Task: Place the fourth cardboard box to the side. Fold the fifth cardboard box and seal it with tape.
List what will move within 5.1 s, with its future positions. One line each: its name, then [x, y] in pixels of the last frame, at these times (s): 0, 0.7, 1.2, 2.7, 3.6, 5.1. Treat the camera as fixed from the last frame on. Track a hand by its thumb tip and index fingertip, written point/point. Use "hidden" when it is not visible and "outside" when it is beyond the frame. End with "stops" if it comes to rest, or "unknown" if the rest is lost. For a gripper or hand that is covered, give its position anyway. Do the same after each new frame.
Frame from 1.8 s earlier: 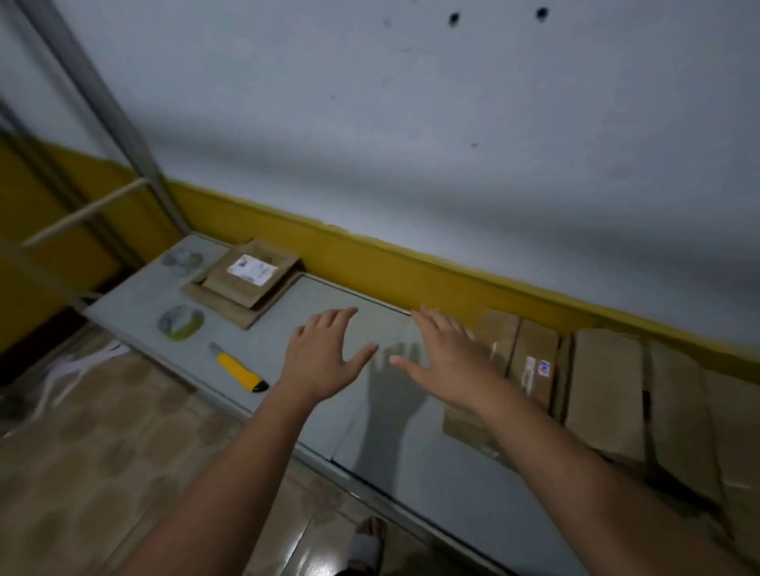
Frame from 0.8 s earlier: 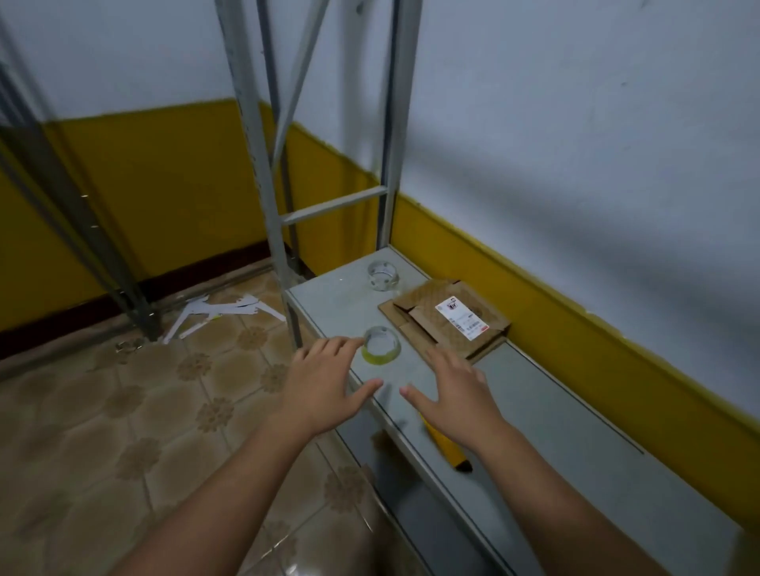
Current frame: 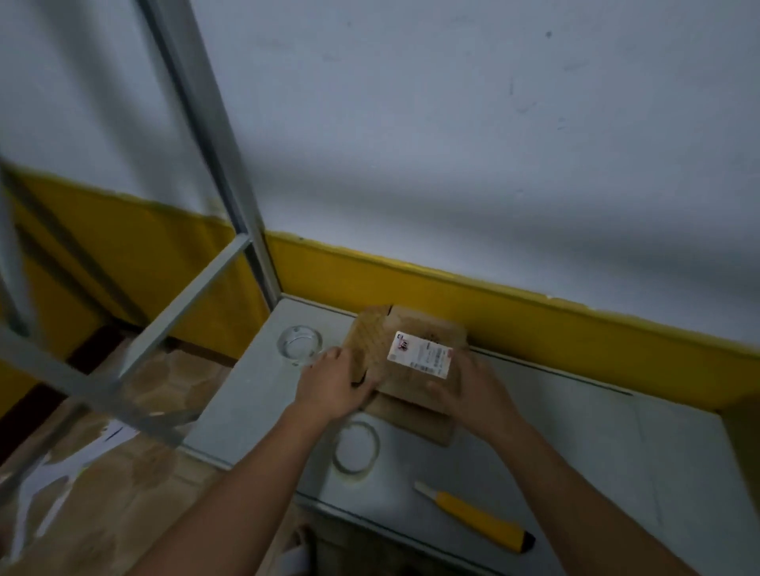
small patterned cardboard box with white label: [410, 355] [411, 357] [399, 340] [419, 372] [422, 373] [412, 370]
left hand: [381, 375]/[352, 358] [381, 359]/[359, 336] [374, 341]/[368, 333] [363, 321]/[367, 329] [364, 333]/[368, 323] [362, 346]/[370, 328]
right hand: [429, 382]/[444, 354] [435, 380]/[441, 379] [400, 387]/[421, 341] [470, 366]/[460, 353] [492, 370]/[478, 360] [437, 374]/[447, 347]

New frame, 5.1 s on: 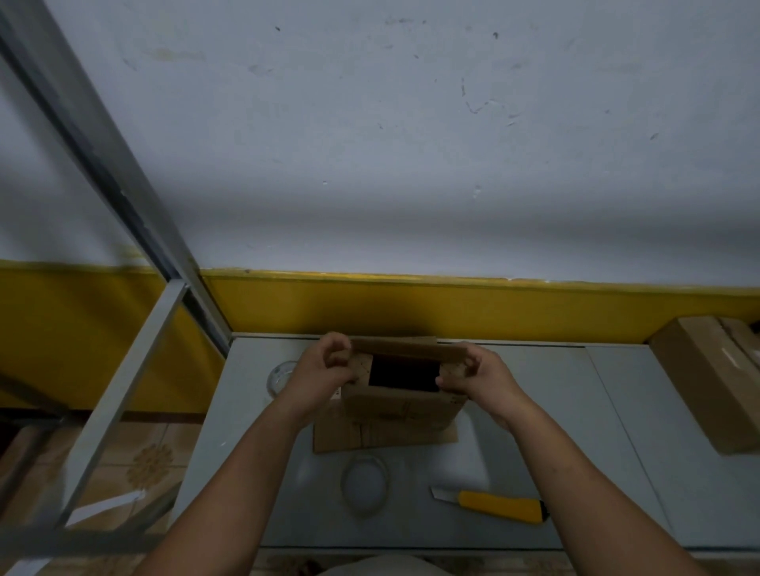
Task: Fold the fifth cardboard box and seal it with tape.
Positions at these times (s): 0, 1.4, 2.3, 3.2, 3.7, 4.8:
small patterned cardboard box with white label: [404, 384] [392, 372] [387, 373] [395, 375] stops
yellow-green roll of clear tape: [365, 485] [365, 485] [366, 487] [362, 372] [358, 363] [333, 342]
left hand: [351, 376]/[357, 356] [348, 351]/[354, 334] [345, 371]/[340, 379] [363, 414]/[351, 410] [368, 380]/[349, 389] [370, 348]/[320, 352]
right hand: [436, 383]/[438, 353] [427, 348]/[418, 338] [381, 475]/[383, 478] [401, 356]/[391, 349] [414, 345]/[412, 361] [482, 323]/[479, 337]

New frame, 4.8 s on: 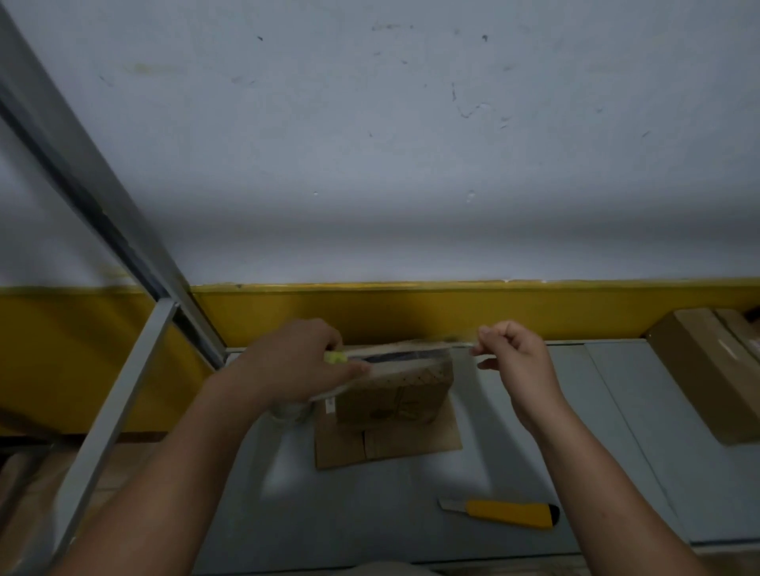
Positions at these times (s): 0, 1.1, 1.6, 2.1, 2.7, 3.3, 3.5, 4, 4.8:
small patterned cardboard box with white label: [394, 387] [406, 377] [403, 378] [397, 379] [378, 383] [370, 386] [368, 386] [369, 382] [394, 365]
yellow-green roll of clear tape: [332, 360] [331, 356] [333, 356] [330, 357] [336, 365] [274, 375] [262, 386] [291, 399] [363, 432]
left hand: [371, 363]/[320, 369] [373, 354]/[349, 370] [372, 352]/[349, 371] [373, 353]/[348, 369] [383, 336]/[339, 352] [315, 360]/[272, 363] [317, 364]/[270, 365] [334, 374]/[302, 386] [381, 393]/[376, 399]
right hand: [484, 330]/[481, 345] [461, 352]/[456, 364] [460, 348]/[453, 361] [441, 361]/[440, 375] [383, 407]/[399, 322] [384, 402]/[399, 339] [386, 403]/[399, 340] [390, 403]/[399, 341] [429, 344]/[395, 300]

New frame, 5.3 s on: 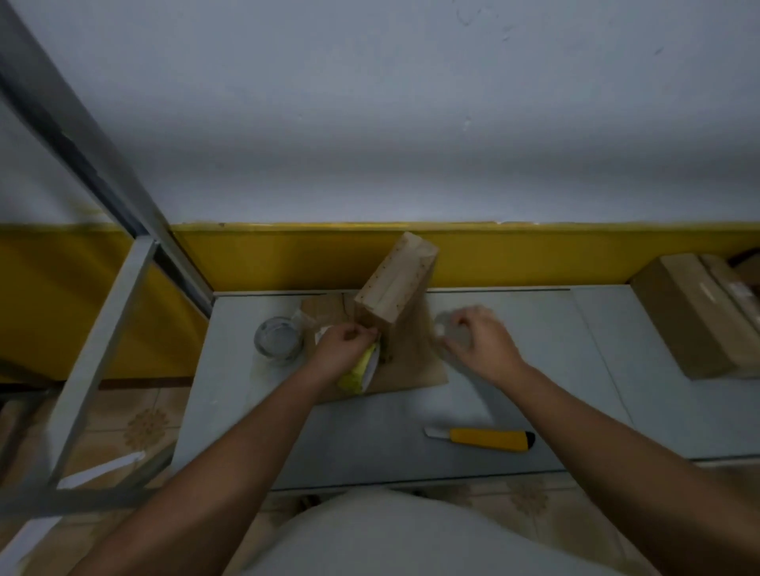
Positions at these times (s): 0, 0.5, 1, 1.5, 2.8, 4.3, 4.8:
yellow-green roll of clear tape: [360, 367] [366, 373] [361, 373] [357, 374] [355, 377] [389, 352] [380, 329]
yellow utility knife: [483, 438] [466, 406] [392, 351] [384, 347] [441, 417] stops
left hand: [376, 327]/[374, 339] [380, 336]/[381, 346] [368, 346]/[374, 351] [366, 341]/[372, 349] [373, 359]/[378, 360] [410, 323]/[417, 313] [406, 321]/[372, 276]
right hand: [439, 341]/[451, 324] [460, 420]/[469, 412] [394, 353]/[397, 354] [386, 345]/[391, 356] [385, 334]/[417, 289] [399, 310]/[399, 304] [402, 301]/[402, 299]

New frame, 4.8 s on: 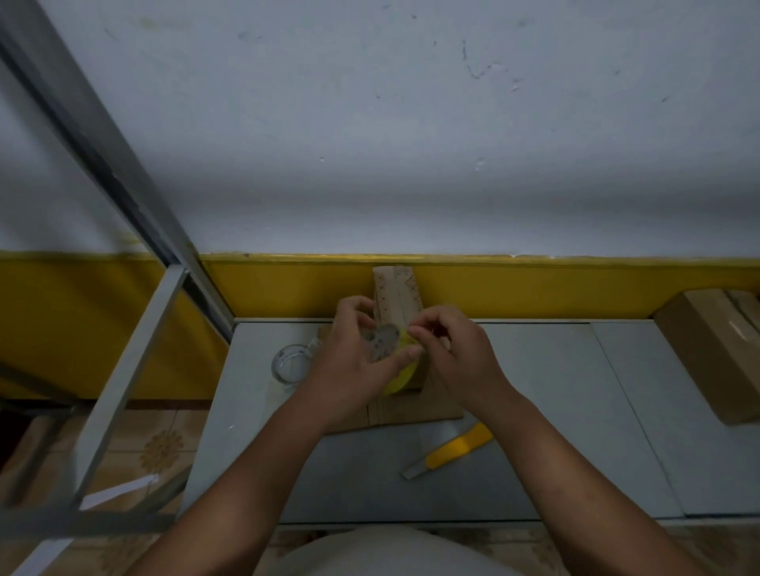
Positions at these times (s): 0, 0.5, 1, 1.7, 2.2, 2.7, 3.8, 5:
small patterned cardboard box with white label: [398, 306] [398, 306] [398, 306] [398, 306] [398, 306] [407, 322] [427, 321] [421, 307]
yellow-green roll of clear tape: [391, 357] [367, 367] [355, 366] [338, 362] [340, 364] [352, 362] [404, 402] [400, 394]
yellow utility knife: [455, 449] [455, 449] [455, 449] [455, 449] [455, 449] [455, 449] [455, 449] [458, 381]
left hand: [416, 351]/[384, 306] [383, 365]/[361, 394] [369, 349]/[347, 382] [367, 349]/[330, 373] [366, 351]/[324, 374] [378, 355]/[342, 371] [429, 361]/[416, 315] [417, 362]/[416, 315]
right hand: [413, 330]/[413, 329] [422, 334]/[422, 328] [458, 335]/[453, 336] [448, 341]/[442, 342] [436, 346]/[433, 348] [430, 347]/[434, 349] [438, 322]/[448, 324] [458, 394]/[459, 391]

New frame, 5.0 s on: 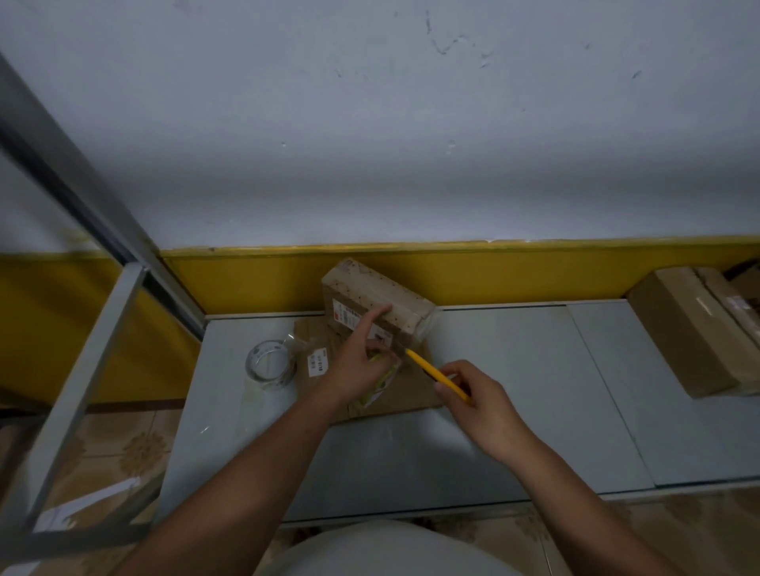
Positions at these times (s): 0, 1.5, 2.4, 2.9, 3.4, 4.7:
small patterned cardboard box with white label: [378, 309] [376, 311] [375, 313] [377, 314] [373, 313] [360, 318]
yellow-green roll of clear tape: [378, 387] [369, 389] [365, 373] [366, 370] hidden hidden
yellow utility knife: [435, 373] [426, 379] [435, 388] [441, 435] stops
left hand: [394, 354]/[392, 306] [391, 361]/[398, 311] [387, 355]/[395, 309] [389, 366]/[393, 308] [396, 343]/[392, 308] [350, 352]/[339, 363]
right hand: [436, 385]/[436, 382] [428, 390]/[434, 396] [439, 397]/[445, 400] [451, 457]/[448, 434] [422, 314]/[426, 298] [384, 354]/[392, 360]

